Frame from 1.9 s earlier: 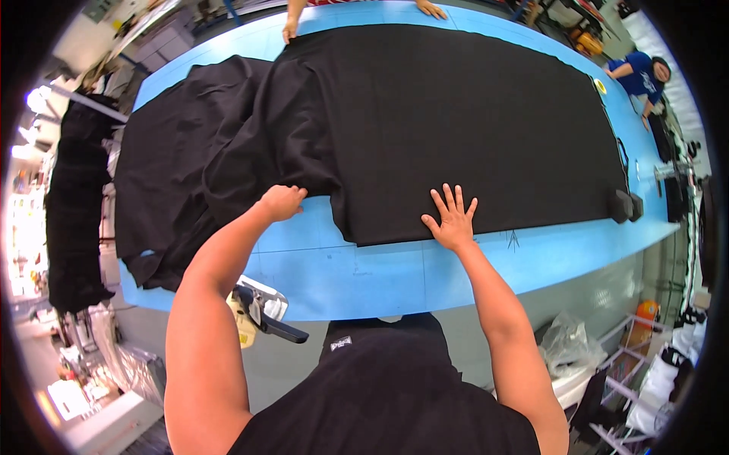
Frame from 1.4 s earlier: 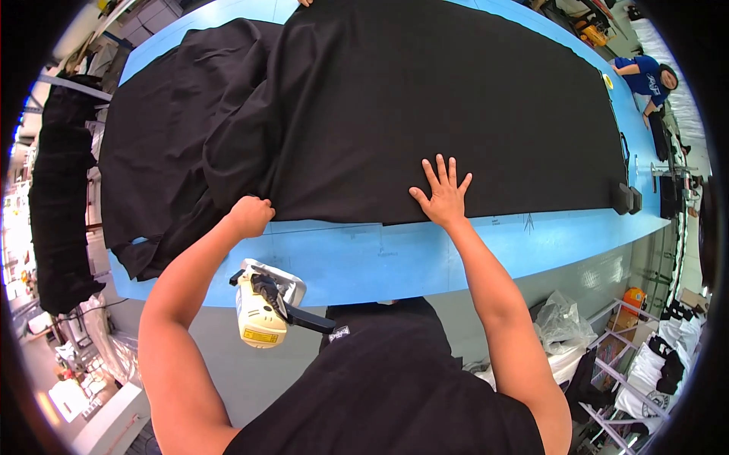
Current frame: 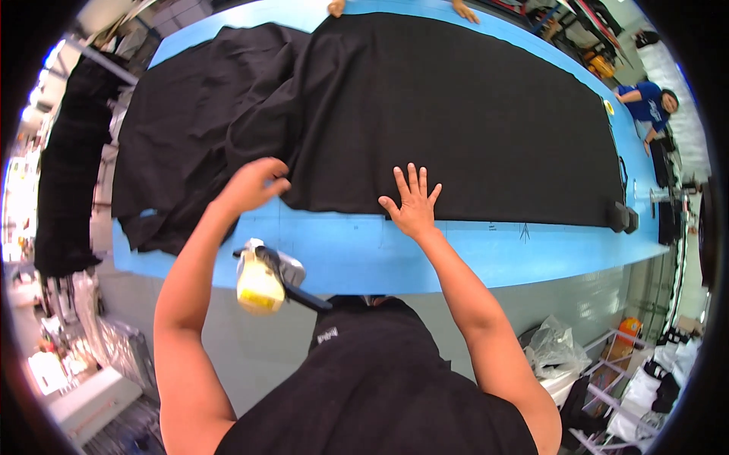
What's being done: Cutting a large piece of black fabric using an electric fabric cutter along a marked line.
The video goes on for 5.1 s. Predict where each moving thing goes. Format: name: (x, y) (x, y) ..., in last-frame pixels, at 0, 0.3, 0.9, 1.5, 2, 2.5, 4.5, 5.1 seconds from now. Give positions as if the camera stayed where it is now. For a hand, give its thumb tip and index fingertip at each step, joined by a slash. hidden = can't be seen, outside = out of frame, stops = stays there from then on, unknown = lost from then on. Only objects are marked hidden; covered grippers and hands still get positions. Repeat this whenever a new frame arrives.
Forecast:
yellow electric fabric cutter: (267, 279) (267, 279) (271, 268) (426, 292) (430, 282) (417, 270) outside (472, 103)
large black fabric: (273, 119) (273, 119) (273, 119) (279, 120) (283, 124) (284, 124) (260, 93) (229, 129)
left hand: (283, 186)/(282, 174) (217, 282)/(220, 293) (303, 335)/(312, 323) (353, 223)/(353, 215) (359, 214)/(364, 210) (359, 217)/(368, 210) (329, 257)/(337, 250) (313, 290)/(311, 282)
right hand: (381, 201)/(396, 172) (322, 260)/(323, 257) (288, 282)/(288, 265) (420, 324)/(419, 318) (424, 320)/(423, 314) (407, 299)/(412, 291) (393, 4)/(397, 7) (469, 157)/(469, 138)

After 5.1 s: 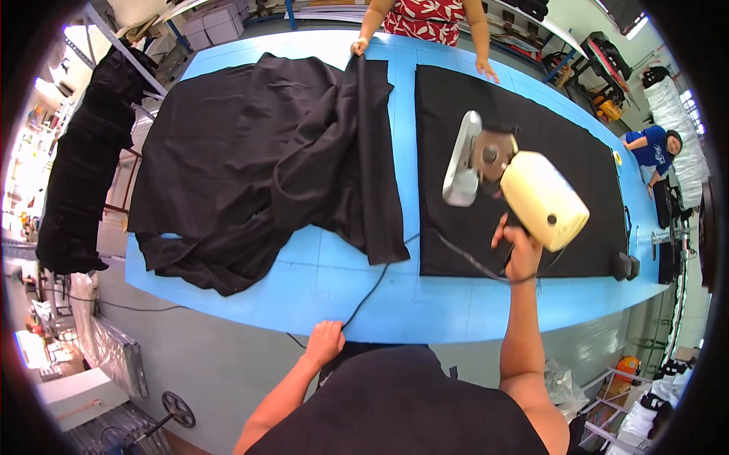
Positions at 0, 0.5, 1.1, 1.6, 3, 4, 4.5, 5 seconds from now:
yellow electric fabric cutter: (518, 185) (357, 329) (325, 305) (318, 315) stops
large black fabric: (279, 165) (279, 165) (279, 165) (279, 165) (279, 165) (569, 146) (525, 178) (460, 156)
left hand: (339, 334)/(338, 328) (295, 380)/(293, 368) (415, 357)/(413, 350) (413, 251)/(402, 256) (452, 255)/(445, 232) (551, 120)/(551, 102) (460, 184)/(451, 191) (662, 310)/(661, 307)
right hand: (506, 228)/(507, 211) (364, 344)/(362, 331) (331, 326)/(333, 302) (524, 269)/(531, 258) (491, 263)/(504, 241) (541, 258)/(551, 246) (570, 303)/(577, 295) (610, 302)/(616, 294)

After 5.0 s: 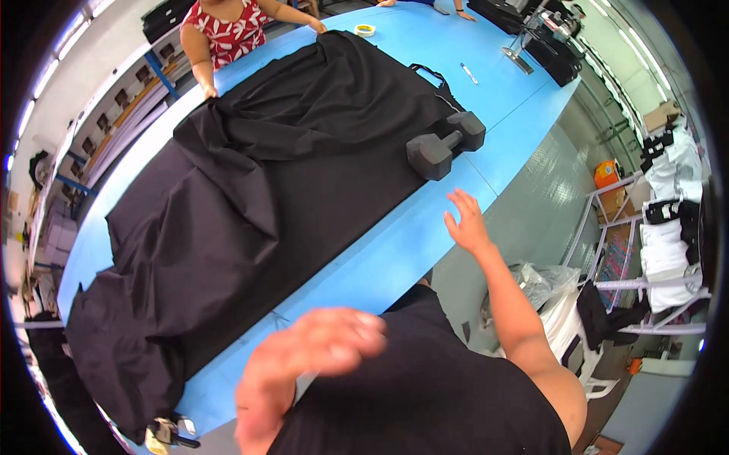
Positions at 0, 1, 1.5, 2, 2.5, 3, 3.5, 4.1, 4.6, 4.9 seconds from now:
large black fabric: (228, 199) (228, 199) (228, 199) (282, 128) (325, 85) (292, 147) (329, 140) (332, 163) (327, 151) (321, 150)
black hex dumbbell: (448, 143) (485, 154) (505, 156) (506, 143) stops
left hand: (249, 410)/(344, 339) (510, 173)/(487, 157) (413, 206)/(404, 209) (289, 163)/(290, 171) (256, 136)/(255, 121) (325, 248)/(312, 242) (305, 213)/(308, 208) (316, 251)/(317, 259) (326, 253)/(321, 255) (332, 250)/(329, 256)
right hand: (448, 215)/(451, 197) (486, 163)/(474, 161) (506, 165)/(499, 162) (426, 129)/(425, 139) (454, 56)/(452, 48) (457, 130)/(453, 135) (448, 91)/(451, 94) (457, 143)/(461, 143) (462, 147)/(464, 143) (460, 151)/(464, 148)

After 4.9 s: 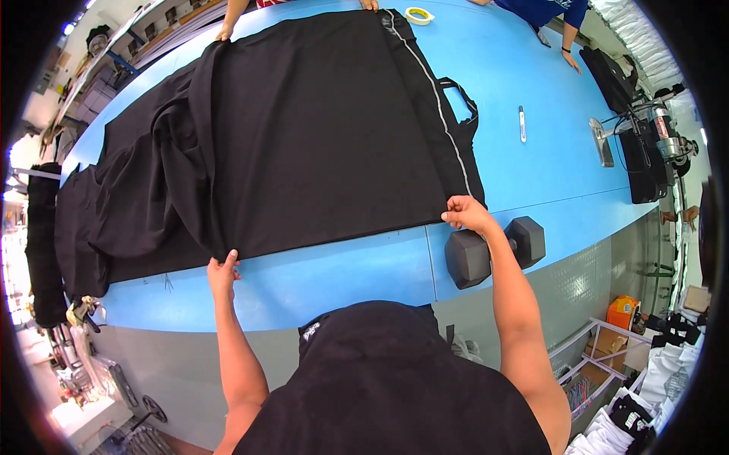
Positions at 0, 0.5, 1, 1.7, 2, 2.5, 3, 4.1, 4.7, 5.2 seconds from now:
large black fabric: (251, 148) (246, 174) (239, 168) (227, 173) (228, 183) (234, 185) (231, 154) stops
left hand: (232, 251)/(230, 254) (229, 252)/(224, 251) (232, 251)/(226, 250) (217, 244)/(212, 247) (232, 251)/(224, 255) (231, 250)/(221, 255) (258, 224)/(242, 214) (279, 225)/(265, 201) (285, 238)/(269, 217) (286, 235)/(270, 213)
right hand: (440, 215)/(449, 214) (442, 210)/(453, 212) (433, 189)/(446, 173) (385, 205)/(398, 173) (384, 207)/(396, 175) unknown

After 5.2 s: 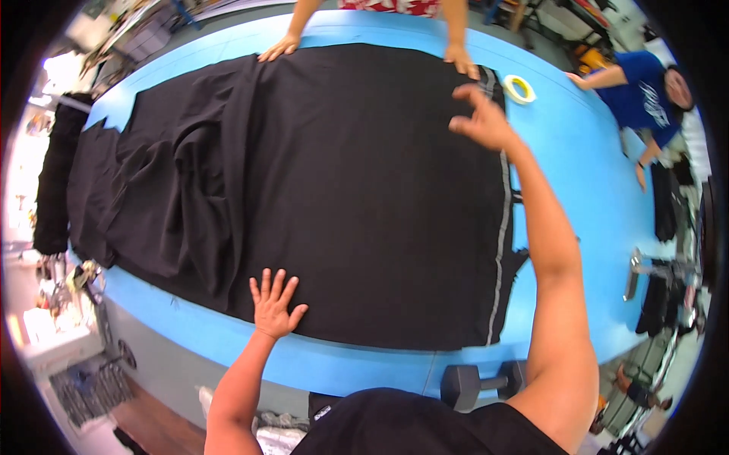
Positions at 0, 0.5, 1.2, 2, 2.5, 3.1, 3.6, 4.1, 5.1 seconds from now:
large black fabric: (268, 182) (268, 182) (268, 182) (268, 182) (268, 182) (215, 177) (207, 171) (211, 159) (203, 157)
black hex dumbbell: (486, 383) (488, 384) (489, 375) (429, 328) (432, 332) (424, 339) stops
left hand: (308, 304)/(297, 277) (305, 285)/(297, 260) unknown
right hand: (464, 128)/(467, 100) (502, 379)/(504, 362) (482, 374)/(481, 366) (423, 331)/(419, 316) (429, 337)/(425, 314) (290, 314)/(302, 300) unknown

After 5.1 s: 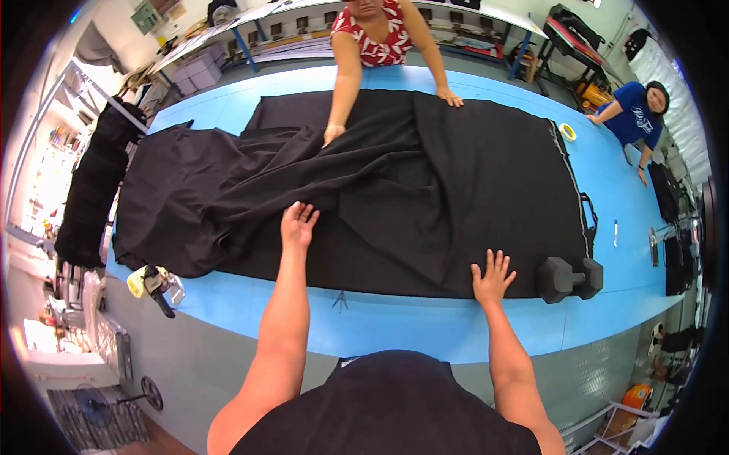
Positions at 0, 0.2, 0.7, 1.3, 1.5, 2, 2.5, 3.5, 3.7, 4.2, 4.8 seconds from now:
large black fabric: (336, 176) (348, 178) (364, 177) (351, 206) (347, 211) (347, 223) (332, 234) (330, 221) (337, 218) (345, 217) (350, 216)
left hand: (300, 203)/(303, 202) (312, 210)/(314, 211) (303, 192)/(304, 194) (249, 240)/(256, 238) (270, 246)/(271, 251) (265, 268)/(264, 271) (263, 262)/(261, 269) (272, 272)/(262, 282) (271, 272)/(261, 281) (272, 273)/(263, 281) (300, 262)/(286, 251)

